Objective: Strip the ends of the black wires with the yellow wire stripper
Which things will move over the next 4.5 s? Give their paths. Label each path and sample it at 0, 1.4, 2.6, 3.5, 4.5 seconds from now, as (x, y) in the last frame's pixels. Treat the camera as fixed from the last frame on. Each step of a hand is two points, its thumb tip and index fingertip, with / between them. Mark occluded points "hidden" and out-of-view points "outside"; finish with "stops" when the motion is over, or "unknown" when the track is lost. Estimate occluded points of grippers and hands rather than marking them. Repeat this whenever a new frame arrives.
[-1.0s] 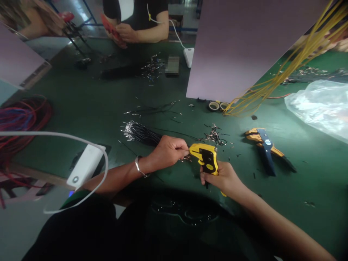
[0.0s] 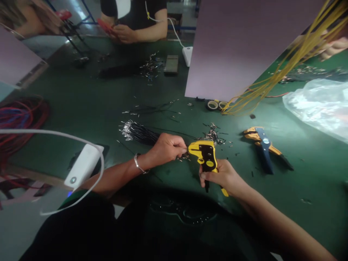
right hand: (201, 175)/(202, 175) (201, 173)/(198, 169) (199, 179)/(198, 176) (199, 177)/(201, 177) (201, 176)/(202, 176)

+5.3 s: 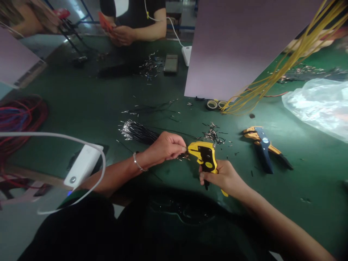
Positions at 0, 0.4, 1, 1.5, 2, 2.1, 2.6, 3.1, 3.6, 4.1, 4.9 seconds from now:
yellow and black wire stripper: (208, 162) (207, 161) (210, 161) (202, 177) (208, 175) stops
short thin black wire: (187, 149) (188, 150) (185, 145) (185, 145) (192, 151) (192, 152) (193, 155) (193, 157) (193, 160) (194, 160) (194, 154)
left hand: (187, 152)/(186, 154) (187, 152)/(186, 157) (182, 145)/(183, 151) (181, 146)/(181, 154) (186, 157)/(190, 154) (186, 158)/(191, 156) (188, 154)/(187, 163) (189, 157)/(189, 164) (189, 162)/(186, 171) (190, 161)/(188, 170) (191, 155)/(192, 160)
right hand: (201, 176)/(201, 175) (200, 173)/(201, 173) (202, 174)/(200, 175) (200, 175)/(222, 190) (196, 157)/(192, 152) (195, 154)/(190, 153) (196, 158)/(194, 159) (196, 159)/(193, 162) (199, 160)/(195, 166) (199, 160)/(197, 166) (200, 156)/(197, 156)

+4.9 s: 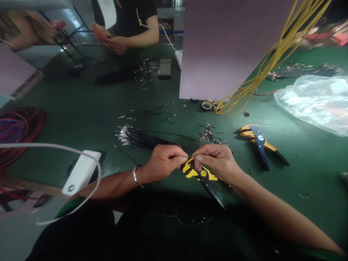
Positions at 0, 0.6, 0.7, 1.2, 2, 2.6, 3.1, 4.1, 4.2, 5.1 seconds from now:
yellow and black wire stripper: (204, 175) (204, 175) (204, 175) (204, 175) (204, 175) (204, 175) (204, 175) (215, 168) (215, 165) (203, 174)
short thin black wire: (190, 156) (190, 154) (191, 154) (191, 152) (189, 152) (187, 151) (185, 150) (192, 157) (193, 156) (190, 159)
left hand: (187, 157)/(187, 162) (187, 159)/(189, 159) (188, 160)/(189, 158) (189, 159)/(191, 151) (186, 153)/(189, 154) (185, 152)/(187, 154) (185, 150)/(186, 150) (191, 164)/(192, 162) (193, 165)/(194, 161) (189, 162)/(191, 158)
right hand: (196, 157)/(193, 158) (195, 156)/(194, 156) (195, 156)/(193, 156) (196, 155)/(194, 156) (192, 157)/(191, 157) (196, 152)/(196, 151) (199, 155)/(197, 157) (211, 176)/(218, 169) (211, 173)/(218, 165) (191, 186)/(186, 176)

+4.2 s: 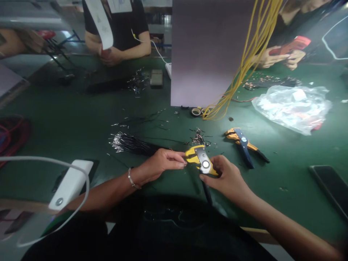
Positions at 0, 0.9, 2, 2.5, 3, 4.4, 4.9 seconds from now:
yellow and black wire stripper: (206, 167) (195, 175) (193, 172) (194, 173) (194, 172) (194, 171) (194, 169)
short thin black wire: (185, 159) (183, 162) (178, 160) (177, 160) (177, 159) stops
left hand: (186, 168)/(186, 164) (182, 164)/(183, 162) (178, 161)/(178, 164) (178, 163)/(178, 165) (180, 161)/(176, 166) (177, 159)/(178, 162) (177, 159)/(178, 161)
right hand: (203, 174)/(209, 166) (185, 188)/(180, 179) (183, 182)/(184, 180) (182, 183)/(185, 181) (183, 183)/(186, 180) (183, 179)/(187, 177) (185, 178)/(187, 177)

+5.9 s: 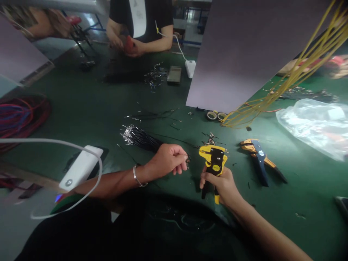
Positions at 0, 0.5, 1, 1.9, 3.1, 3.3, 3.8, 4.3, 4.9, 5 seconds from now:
yellow and black wire stripper: (215, 166) (208, 173) stops
left hand: (187, 157)/(187, 162) (189, 156)/(190, 158) (189, 156)/(189, 159) (190, 160)/(190, 162) (188, 163)/(189, 166) (188, 163)/(190, 166) (189, 163)/(189, 166) stops
right hand: (200, 173)/(203, 173) (195, 181)/(195, 178) (194, 183)/(193, 180) (194, 185)/(192, 181) (193, 186)/(194, 184) (193, 186)/(195, 183) (196, 187)/(198, 184) (199, 187)/(199, 186) stops

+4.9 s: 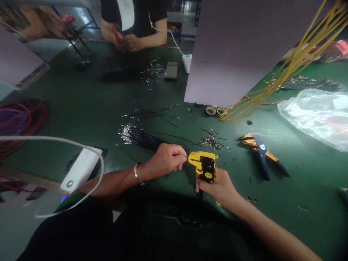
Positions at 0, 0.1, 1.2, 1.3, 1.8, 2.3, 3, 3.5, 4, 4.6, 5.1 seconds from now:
yellow and black wire stripper: (207, 173) (208, 171) (207, 168) (209, 169) (207, 169) (208, 169) (207, 168) (212, 163) (208, 172) (215, 170) (215, 170)
short thin black wire: (188, 158) (188, 157) (188, 155) (190, 156) (187, 156) (188, 156) (188, 154) (185, 151) (186, 154) (188, 157) (190, 157)
left hand: (185, 159)/(186, 164) (185, 159)/(186, 165) (187, 157)/(188, 161) (187, 158)/(188, 162) (185, 157)/(186, 165) (185, 157)/(186, 164) (184, 155)/(186, 162) (183, 151)/(184, 158) (186, 152)/(184, 155) (188, 156)/(186, 159) (187, 160)/(188, 162)
right hand: (199, 184)/(199, 183) (199, 183)/(199, 182) (198, 179)/(199, 176) (198, 179)/(198, 176) (199, 180)/(198, 177) (198, 180)/(199, 177) (198, 180)/(199, 178) (201, 171)/(204, 169) (203, 173)/(212, 181) (210, 162)/(208, 164) (195, 159)/(189, 159)

